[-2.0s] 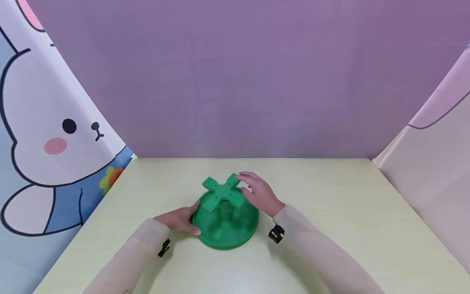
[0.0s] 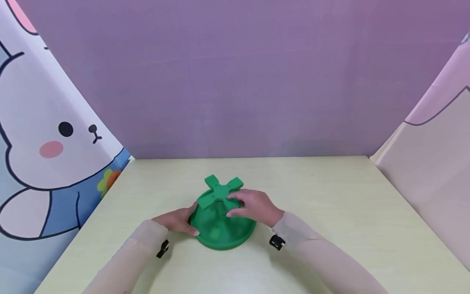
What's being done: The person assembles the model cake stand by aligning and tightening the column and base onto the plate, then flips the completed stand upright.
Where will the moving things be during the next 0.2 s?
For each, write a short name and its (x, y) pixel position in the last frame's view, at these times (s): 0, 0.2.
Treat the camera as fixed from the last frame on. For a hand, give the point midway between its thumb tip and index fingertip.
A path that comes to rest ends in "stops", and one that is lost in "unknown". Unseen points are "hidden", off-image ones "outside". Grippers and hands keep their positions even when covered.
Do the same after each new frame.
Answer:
right hand: (226, 209) (230, 199)

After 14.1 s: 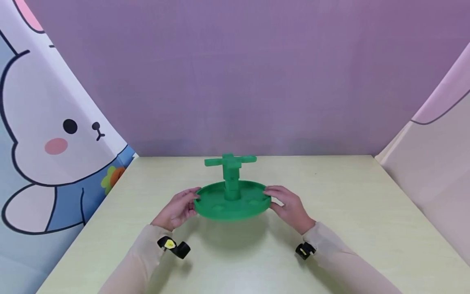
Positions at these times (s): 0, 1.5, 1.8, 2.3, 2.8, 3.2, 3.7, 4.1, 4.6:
green round plate: (232, 202) (238, 186) (236, 187) (237, 190) (237, 193) (236, 192) (236, 192) stops
left hand: (199, 194) (203, 187) (201, 186) (201, 185) (203, 186) (203, 187) (203, 188) stops
right hand: (263, 200) (270, 187) (269, 183) (269, 183) (268, 185) (268, 183) (268, 184) (267, 186) (267, 188)

